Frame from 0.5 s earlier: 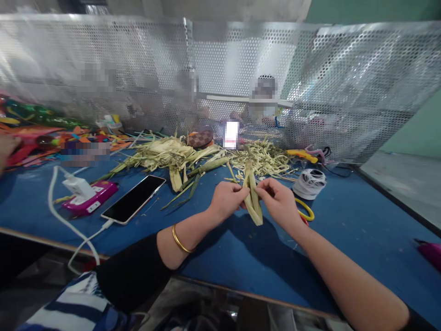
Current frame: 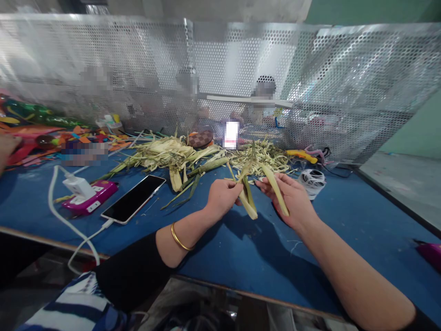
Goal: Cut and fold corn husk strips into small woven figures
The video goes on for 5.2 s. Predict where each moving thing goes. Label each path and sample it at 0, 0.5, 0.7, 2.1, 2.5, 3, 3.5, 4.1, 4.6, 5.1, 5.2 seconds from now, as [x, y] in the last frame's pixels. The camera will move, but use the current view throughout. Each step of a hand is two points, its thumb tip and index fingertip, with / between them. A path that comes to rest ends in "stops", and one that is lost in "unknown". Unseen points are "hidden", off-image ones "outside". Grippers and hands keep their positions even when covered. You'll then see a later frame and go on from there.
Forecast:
wide pale corn husk: [248, 198] [238, 188] [232, 182] [259, 190] [256, 196] [255, 200] [251, 202] [248, 190] [248, 187] [255, 183] [259, 182]
narrow rolled corn husk strip: [276, 190] [282, 189] [308, 193] [346, 203] stops
left hand: [241, 187]/[245, 196] [230, 179]/[233, 186] [227, 176]/[227, 185] [261, 190]/[259, 191] [244, 179]/[243, 182] [261, 193]/[256, 192] [257, 190]/[251, 190] [256, 192]/[254, 196] [247, 180]/[242, 198] [249, 180]/[251, 189] [251, 183]/[252, 188]
right hand: [270, 175]/[274, 179] [271, 180]/[271, 188] [289, 181]/[291, 188] [256, 198]/[264, 201] [262, 195]/[267, 199] [251, 200]/[259, 205] [255, 201]/[258, 204] [255, 196]/[262, 201] [258, 196]/[264, 197] [278, 180]/[283, 185] [284, 178]/[288, 183]

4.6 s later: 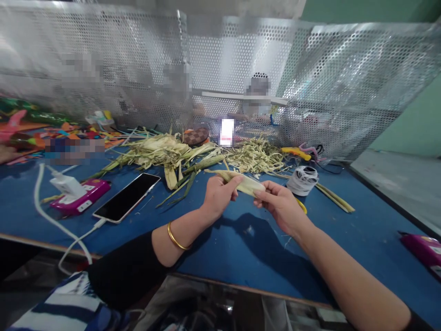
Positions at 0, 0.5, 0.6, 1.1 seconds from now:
wide pale corn husk: [243, 184] [250, 180] [254, 179] [276, 184]
left hand: [242, 177]/[237, 195] [244, 177]/[246, 186] [246, 180]/[247, 185] [255, 196]/[251, 202]
right hand: [253, 192]/[259, 193] [272, 177]/[277, 181] [278, 175]/[282, 179] [299, 167]/[301, 172]

